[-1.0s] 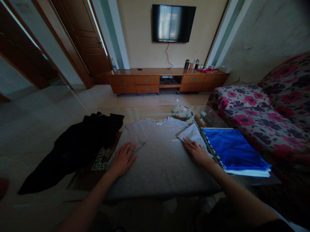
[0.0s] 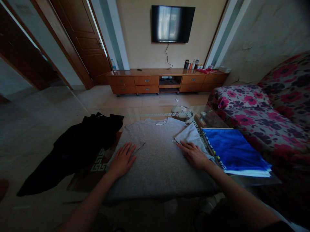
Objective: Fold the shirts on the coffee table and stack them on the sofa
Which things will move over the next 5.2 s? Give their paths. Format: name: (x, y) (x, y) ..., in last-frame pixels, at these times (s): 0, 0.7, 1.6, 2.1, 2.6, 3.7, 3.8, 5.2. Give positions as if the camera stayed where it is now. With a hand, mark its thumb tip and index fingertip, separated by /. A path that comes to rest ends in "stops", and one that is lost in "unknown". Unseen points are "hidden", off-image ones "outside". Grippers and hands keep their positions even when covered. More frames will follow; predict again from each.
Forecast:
left hand: (135, 156)/(135, 146) (135, 157)/(136, 146) (139, 140)/(136, 133) (134, 137)/(129, 129) (135, 135)/(129, 127) (126, 157)/(125, 146) (127, 156)/(125, 146) (100, 223)/(104, 213)
right hand: (187, 151)/(179, 142) (189, 147)/(188, 136) (183, 133)/(187, 125) (182, 133)/(188, 125) (182, 132)/(190, 125) (189, 148)/(189, 138) (188, 147)/(189, 138) (227, 207)/(223, 201)

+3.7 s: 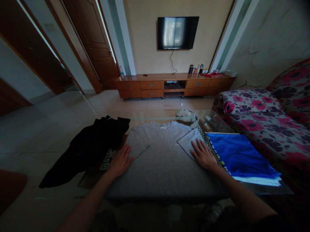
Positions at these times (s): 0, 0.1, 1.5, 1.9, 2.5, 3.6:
gray T-shirt: (165, 160) (165, 160) (165, 160) (166, 164) (165, 177) (163, 152)
left hand: (132, 157)/(130, 147) (132, 157)/(131, 147) (107, 218)/(110, 209) (110, 221)/(109, 220) (107, 207)/(118, 187) (121, 165)/(129, 157)
right hand: (192, 151)/(193, 142) (192, 151)/(193, 141) (232, 214)/(228, 208) unknown

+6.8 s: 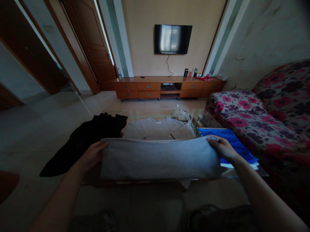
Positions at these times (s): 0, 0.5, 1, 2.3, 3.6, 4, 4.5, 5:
left hand: (109, 144)/(111, 143) (117, 149)/(119, 144) (116, 143)/(119, 140) (129, 168)/(132, 156) (144, 151)/(146, 142) (122, 149)/(120, 143) (145, 161)/(146, 151) (151, 168)/(150, 154)
right hand: (208, 139)/(206, 138) (202, 146)/(198, 144) (203, 141)/(200, 138) (187, 159)/(187, 147) (167, 149)/(168, 139) (185, 144)/(189, 139) (163, 161)/(166, 149) (152, 166)/(152, 153)

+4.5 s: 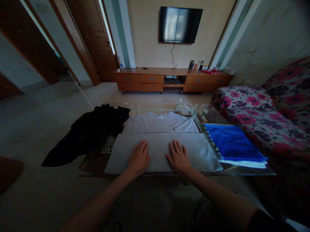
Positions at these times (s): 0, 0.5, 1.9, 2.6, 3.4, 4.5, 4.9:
gray T-shirt: (162, 144) (162, 144) (162, 144) (162, 144) (158, 144) (163, 157) (163, 157)
left hand: (148, 155)/(150, 145) (154, 162)/(154, 148) (125, 158)/(121, 145) (127, 136)/(124, 130) (130, 121)/(127, 117) (120, 136)/(121, 134) (126, 164)/(131, 155)
right hand: (167, 155)/(170, 143) (156, 160)/(156, 147) (196, 156)/(198, 143) (188, 132)/(192, 127) (188, 122)/(190, 118) (207, 139)/(205, 136) (197, 157)/(193, 149)

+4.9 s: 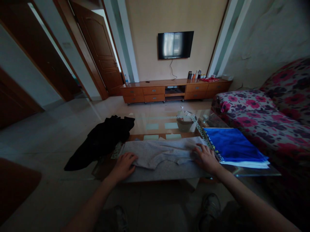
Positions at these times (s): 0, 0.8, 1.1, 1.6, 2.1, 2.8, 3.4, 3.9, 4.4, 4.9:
left hand: (133, 167)/(137, 159) (135, 170)/(141, 170) (129, 166)/(138, 163) (122, 160)/(130, 159) (120, 162)/(128, 160) (141, 177)/(147, 169) (148, 178)/(148, 176) (152, 156)/(148, 142) (156, 146)/(153, 142) (163, 150)/(160, 140)
right hand: (198, 159)/(194, 152) (189, 163)/(189, 166) (201, 162)/(193, 159) (200, 155)/(197, 157) (209, 151)/(204, 150) (190, 168)/(186, 164) (183, 165)/(184, 167) (187, 149)/(188, 139) (174, 140)/(176, 136) (161, 146)/(164, 139)

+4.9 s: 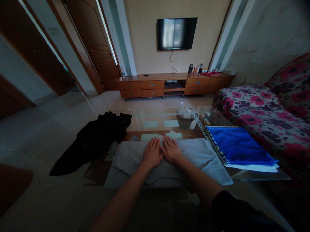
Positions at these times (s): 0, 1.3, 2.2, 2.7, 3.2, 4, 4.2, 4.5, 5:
gray T-shirt: (166, 164) (166, 164) (166, 164) (166, 164) (166, 164) (166, 164) (164, 162) (164, 161) (179, 160)
left hand: (162, 151)/(160, 139) (134, 152)/(126, 141) (148, 155)/(149, 147) (159, 163)/(160, 152) (144, 154)/(142, 146) (124, 152)/(119, 152) (124, 152)/(119, 154) (124, 148)/(122, 151) (157, 149)/(156, 146)
right hand: (160, 147)/(163, 138) (194, 150)/(198, 139) (184, 152)/(184, 143) (173, 161)/(174, 150) (185, 152)/(186, 145) (193, 149)/(195, 141) (193, 149)/(195, 140) (193, 148)/(195, 141) (166, 142)/(160, 145)

